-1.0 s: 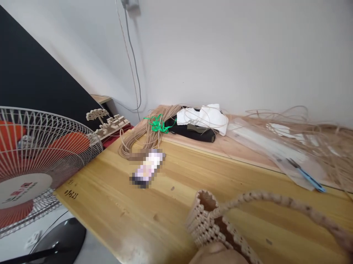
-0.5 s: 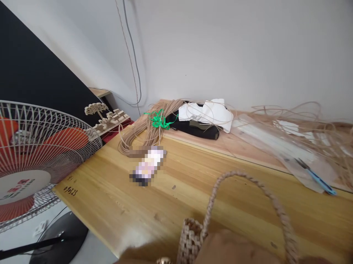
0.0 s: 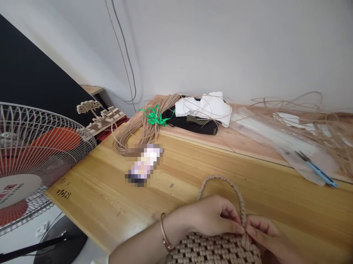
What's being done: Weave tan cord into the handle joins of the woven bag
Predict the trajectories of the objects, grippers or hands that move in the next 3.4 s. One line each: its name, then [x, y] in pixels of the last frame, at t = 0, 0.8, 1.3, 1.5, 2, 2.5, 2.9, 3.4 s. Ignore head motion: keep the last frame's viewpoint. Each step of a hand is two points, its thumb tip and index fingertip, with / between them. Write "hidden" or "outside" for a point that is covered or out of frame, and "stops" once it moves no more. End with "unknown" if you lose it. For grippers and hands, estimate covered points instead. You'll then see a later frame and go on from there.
left hand: [245, 233]/[239, 234] [239, 230]/[240, 234] [238, 230]/[237, 231] [240, 234]/[237, 231] [240, 233]/[238, 233] [239, 230]/[234, 236] [238, 228]/[233, 235] [240, 231]/[236, 238]

